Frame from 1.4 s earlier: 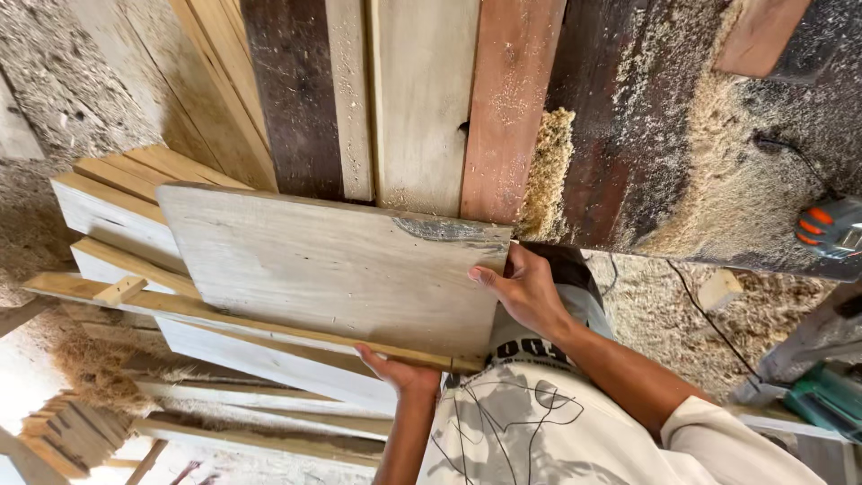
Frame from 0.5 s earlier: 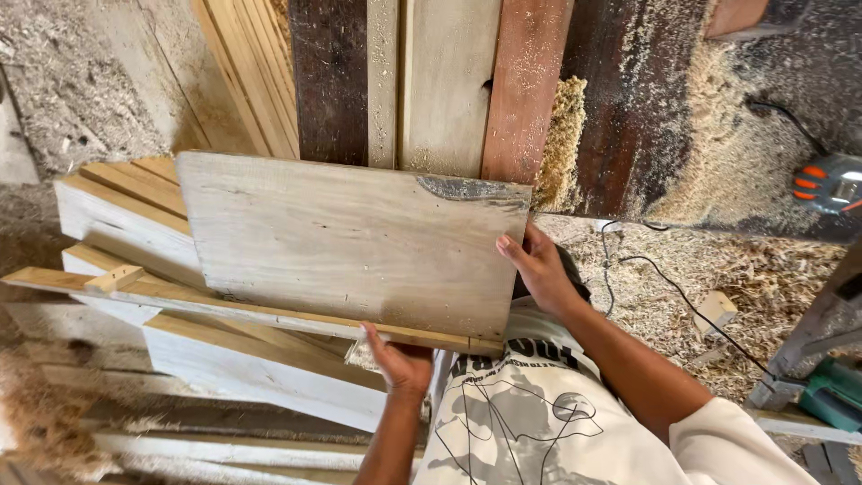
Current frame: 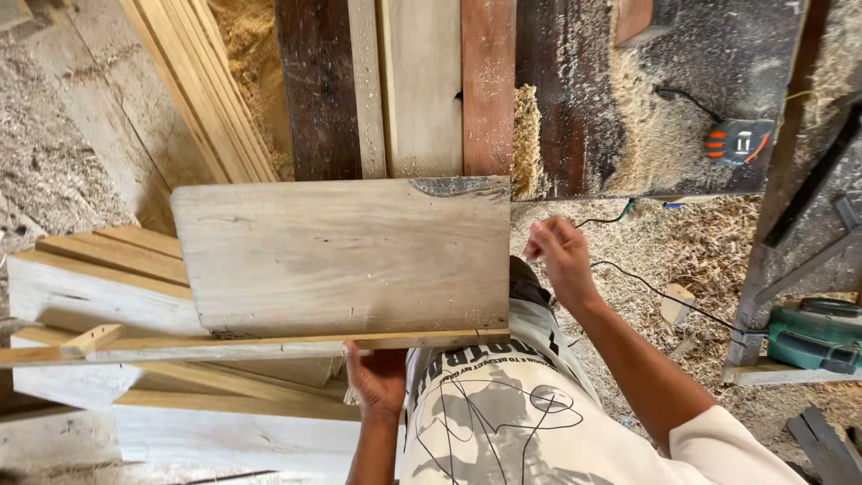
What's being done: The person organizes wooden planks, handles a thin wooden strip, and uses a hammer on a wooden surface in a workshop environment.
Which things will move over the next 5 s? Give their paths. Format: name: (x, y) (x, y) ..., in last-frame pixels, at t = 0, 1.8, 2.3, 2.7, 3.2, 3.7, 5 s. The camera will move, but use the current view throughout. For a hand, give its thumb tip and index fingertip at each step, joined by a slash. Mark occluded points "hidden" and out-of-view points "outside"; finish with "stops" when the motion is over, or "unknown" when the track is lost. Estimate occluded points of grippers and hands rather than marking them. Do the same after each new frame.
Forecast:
wooden sled board with long fence strip: (345, 263) (396, 195) (412, 181) (410, 97) (328, 42) (333, 20) (376, 49)
right hand: (537, 229)/(533, 244) (473, 248)/(499, 233) (442, 278)/(439, 266) (438, 216)/(441, 197) (450, 143)/(448, 123) (453, 120)/(454, 98) (485, 139)/(473, 125)

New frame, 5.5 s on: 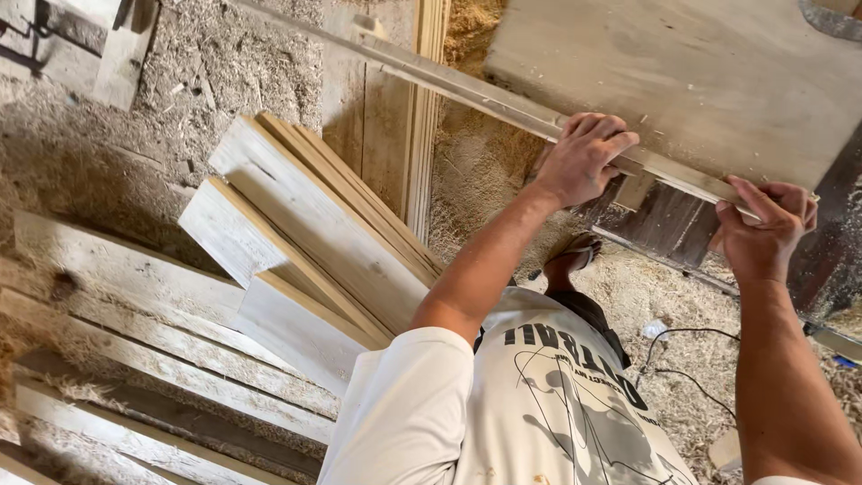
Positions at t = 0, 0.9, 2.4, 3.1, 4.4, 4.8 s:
wooden sled board with long fence strip: (680, 88) (672, 96) (632, 108) (657, 70) (652, 66) (658, 62)
left hand: (616, 173)/(636, 141) (658, 154)/(631, 169) (605, 215)/(618, 190) (604, 177)/(624, 147) (624, 153)/(647, 156) (639, 155)/(647, 156)
right hand: (719, 211)/(733, 187) (769, 211)/(757, 228) (744, 205)/(735, 237) (828, 269)/(800, 277) (700, 329)/(690, 318) (690, 334)/(677, 334)

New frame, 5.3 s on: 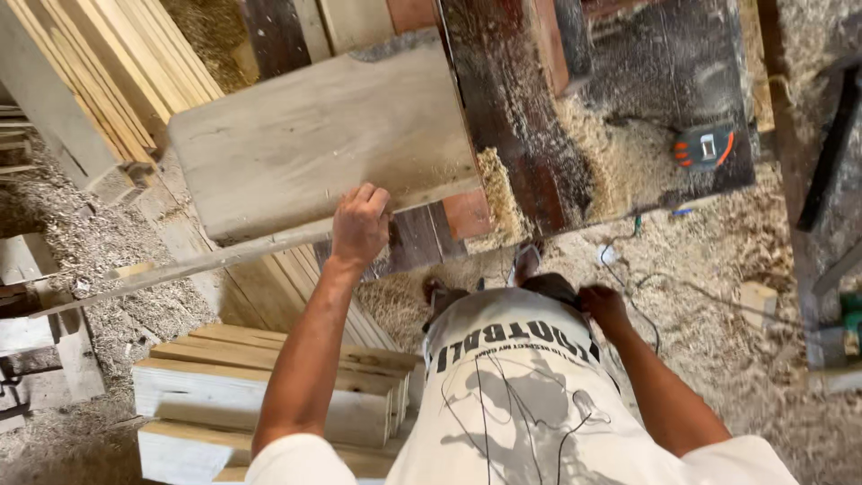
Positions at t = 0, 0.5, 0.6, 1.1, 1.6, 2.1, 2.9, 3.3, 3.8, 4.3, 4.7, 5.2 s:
wooden sled board with long fence strip: (326, 141) (323, 147) (321, 148) (321, 159) (325, 168) (325, 168) (296, 89) (282, 57) (376, 44) stops
black-handled claw hammer: (830, 151) (830, 151) (830, 151) (830, 151) (830, 151) (830, 151) (830, 151) (830, 151) (830, 151) (819, 169) outside (640, 39)
left hand: (384, 209)/(385, 203) (386, 210)/(386, 202) (383, 213)/(386, 203) (387, 212)/(389, 201) (372, 215)/(360, 208) (372, 211)/(362, 201) (356, 153)/(350, 145) (333, 101)/(331, 84) (336, 222)/(318, 208) (368, 259)/(349, 261) (381, 259)/(364, 266) (393, 243)/(412, 260)
right hand: (573, 278)/(569, 285) (581, 253)/(578, 260) (577, 261)/(574, 268) (571, 268)/(567, 274) (597, 313)/(597, 325) (559, 258)/(554, 258) (624, 284)/(617, 292) (645, 277)/(637, 281) (843, 184)/(839, 194) (810, 110)/(853, 98) outside (598, 8)/outside

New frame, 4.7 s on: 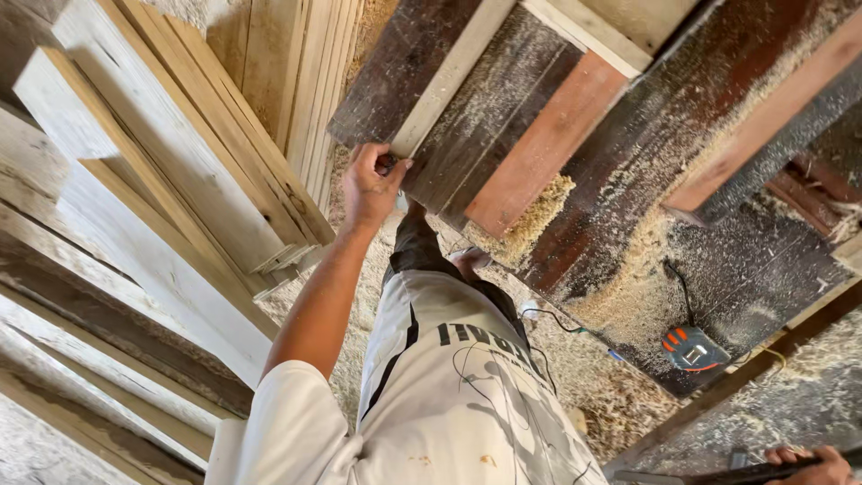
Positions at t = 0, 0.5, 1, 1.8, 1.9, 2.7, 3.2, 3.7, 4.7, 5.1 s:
black-handled claw hammer: (781, 472) (690, 242) outside (476, 46) (461, 33) outside outside (437, 18) (418, 125) (488, 186)
left hand: (407, 162)/(389, 150) (429, 161)/(427, 188) (534, 191)/(537, 131) (426, 203)/(431, 222) (434, 179)/(440, 202) (443, 169)/(443, 195) (444, 173)/(446, 197) (444, 173)/(449, 192) (451, 175)/(449, 194) (447, 167)/(449, 181)
right hand: (833, 425)/(855, 441) (826, 236)/(841, 224) (630, 85)/(632, 78) (521, 119)/(526, 111) (472, 99)/(474, 87) (389, 84)/(399, 80) (379, 84)/(398, 88) (412, 113)/(429, 100) (463, 169)/(481, 135) (522, 220)/(528, 196)

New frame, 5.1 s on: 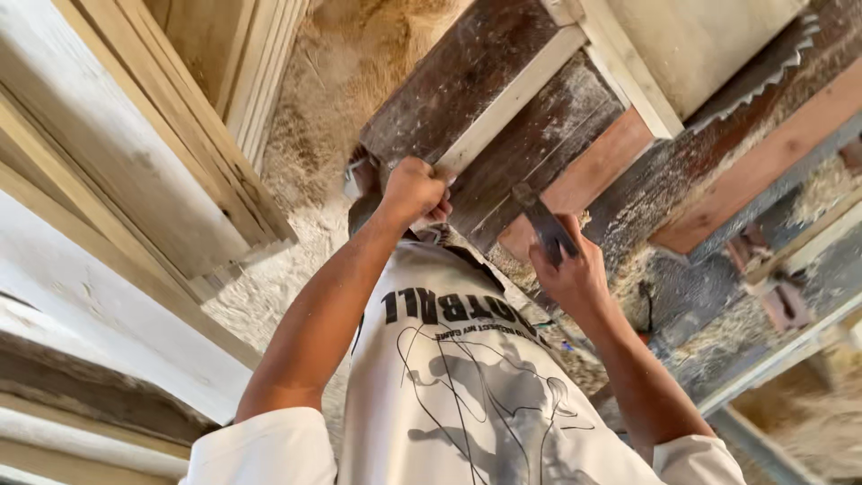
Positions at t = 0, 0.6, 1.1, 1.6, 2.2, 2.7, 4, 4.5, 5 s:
wooden sled board with long fence strip: (687, 47) (687, 47) (687, 47) (687, 47) outside outside (518, 109) (601, 16) outside
black-handled claw hammer: (550, 229) (591, 360) (590, 417) (636, 410) stops
left hand: (450, 175)/(449, 189) (405, 166)/(388, 136) (398, 136)/(379, 102) (429, 97)/(439, 66) (580, 17)/(588, 25) (590, 62)/(601, 56) (479, 136)/(494, 132) (533, 78)/(563, 83) (570, 44)/(593, 42)
right hand: (538, 245)/(548, 224) (560, 356)/(580, 355) (601, 378)/(613, 387) (659, 426)/(675, 424) (531, 284)/(535, 277) (613, 111)/(630, 89) (524, 189)/(529, 170) (579, 135)/(583, 119) (612, 103)/(621, 81)

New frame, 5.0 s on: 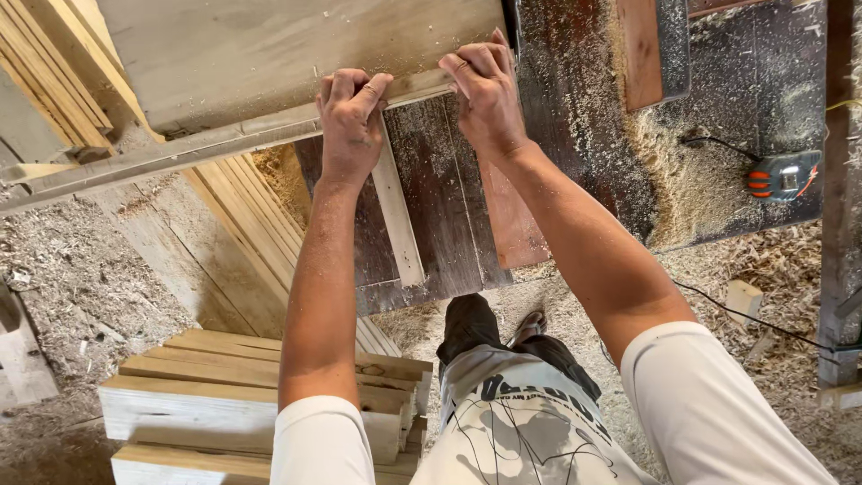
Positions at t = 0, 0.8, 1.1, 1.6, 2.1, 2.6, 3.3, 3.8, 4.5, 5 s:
wooden sled board with long fence strip: (303, 54) (307, 42) (311, 45) (317, 49) (346, 133) (351, 170) (361, 176) (343, 177) (356, 176) (353, 179)
left hand: (381, 96)/(388, 76) (388, 106)/(395, 87) (386, 105)/(393, 86) (382, 134)/(391, 113) (410, 220)/(419, 200) (421, 256)/(430, 234) (359, 126)/(346, 95) (351, 133)/(330, 93) (444, 263)/(417, 207) (434, 255)/(453, 230)
right hand: (457, 74)/(438, 60) (460, 86)/(446, 72) (457, 86)/(442, 72) (459, 112)/(444, 96) (481, 200)/(469, 187) (488, 239)/(480, 221) (849, 245)/(856, 235) unknown

